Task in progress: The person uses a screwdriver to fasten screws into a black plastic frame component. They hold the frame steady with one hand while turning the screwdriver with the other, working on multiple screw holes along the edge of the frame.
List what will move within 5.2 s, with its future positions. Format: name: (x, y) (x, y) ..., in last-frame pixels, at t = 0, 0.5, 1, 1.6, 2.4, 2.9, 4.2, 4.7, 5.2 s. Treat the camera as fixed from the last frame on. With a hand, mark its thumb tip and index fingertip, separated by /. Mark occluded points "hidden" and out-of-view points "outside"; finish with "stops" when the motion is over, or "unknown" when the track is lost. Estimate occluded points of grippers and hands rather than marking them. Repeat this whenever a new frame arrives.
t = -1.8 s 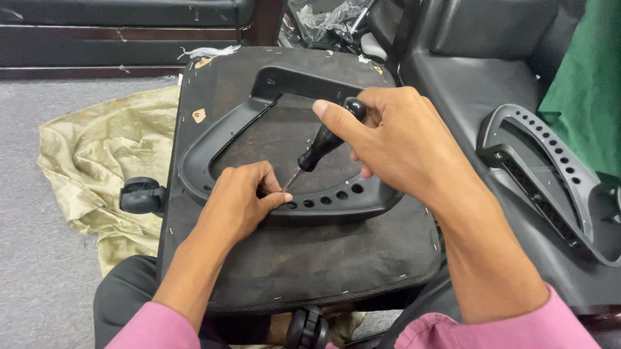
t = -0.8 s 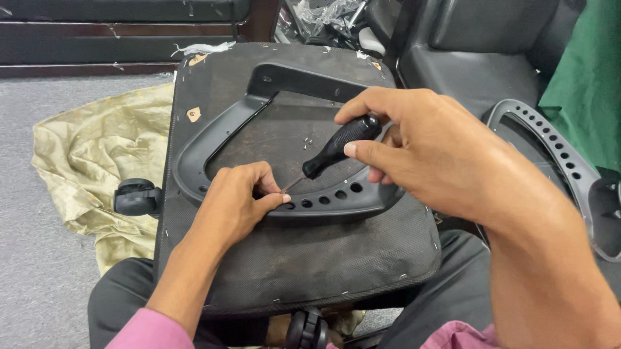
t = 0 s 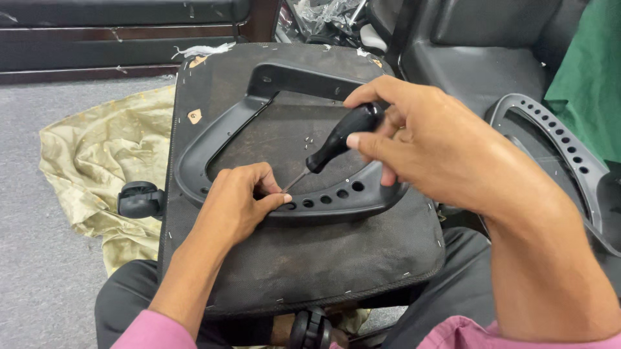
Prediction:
black-handled screwdriver: (331, 148) (332, 152) (333, 157) (338, 156) (339, 160) (342, 155) (338, 159) stops
right hand: (339, 136)/(342, 110) (322, 136)/(337, 126) (349, 132)/(394, 159) (332, 132)/(357, 140) (353, 141)/(370, 134) (338, 146)/(348, 122) (329, 146)/(338, 125) (355, 138)/(388, 158) (352, 146)/(382, 147)

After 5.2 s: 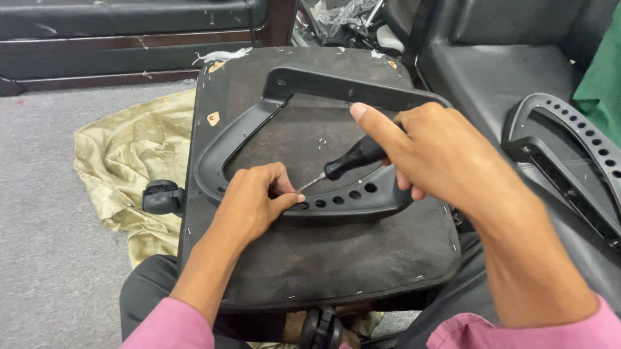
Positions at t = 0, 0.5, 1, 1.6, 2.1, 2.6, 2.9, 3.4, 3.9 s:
right hand: (363, 145)/(394, 146) (375, 146)/(392, 139) (365, 150)/(371, 124) (369, 133)/(414, 163) (365, 144)/(396, 150) (354, 118)/(376, 155) (365, 119)/(408, 173) (374, 145)/(404, 171) (364, 136)/(389, 157)

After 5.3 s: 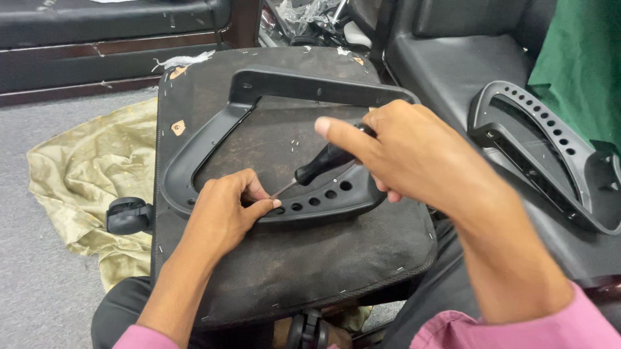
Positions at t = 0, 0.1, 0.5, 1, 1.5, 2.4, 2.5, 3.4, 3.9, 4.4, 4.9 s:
black-handled screwdriver: (320, 164) (323, 161) (314, 157) (323, 162) (319, 155) (307, 158) (309, 162) (318, 162) stops
right hand: (344, 140)/(387, 167) (345, 128)/(387, 163) (326, 103)/(373, 154) (335, 132)/(366, 158) (315, 146)/(323, 118) (292, 136)/(306, 130) (319, 132)/(366, 159) (339, 131)/(382, 161) (316, 144)/(335, 114) (315, 140)/(333, 139) (333, 128)/(372, 151)

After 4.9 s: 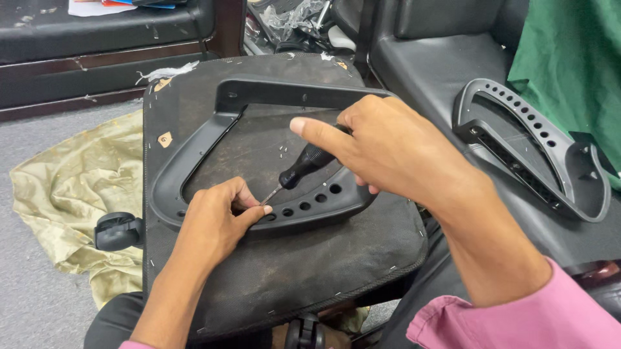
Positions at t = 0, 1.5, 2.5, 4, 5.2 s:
black-handled screwdriver: (303, 166) (298, 165) (306, 167) (288, 170) (294, 171)
left hand: (266, 209)/(251, 211) (265, 211)/(246, 212) (252, 194)/(245, 198) (261, 213)/(243, 213) (261, 213)/(243, 213)
right hand: (318, 136)/(357, 158) (292, 145)/(314, 146) (323, 130)/(351, 157) (288, 147)/(324, 157) (308, 156)/(341, 159)

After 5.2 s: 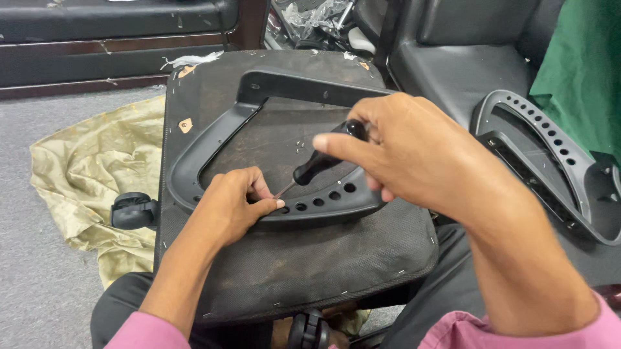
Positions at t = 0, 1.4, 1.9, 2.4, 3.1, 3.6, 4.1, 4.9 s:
right hand: (334, 148)/(364, 154) (327, 138)/(347, 132) (315, 144)/(320, 127) (337, 143)/(368, 157) (317, 137)/(324, 119) (323, 148)/(337, 148) (344, 141)/(381, 161) (345, 158)/(374, 167)

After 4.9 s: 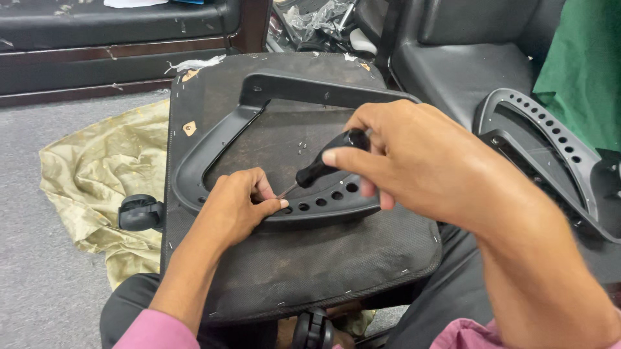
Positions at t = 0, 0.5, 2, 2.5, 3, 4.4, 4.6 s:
right hand: (345, 160)/(374, 169) (326, 139)/(372, 172) (319, 147)/(323, 117) (321, 146)/(335, 145) (331, 130)/(380, 162) (335, 147)/(355, 131) (340, 148)/(375, 162)

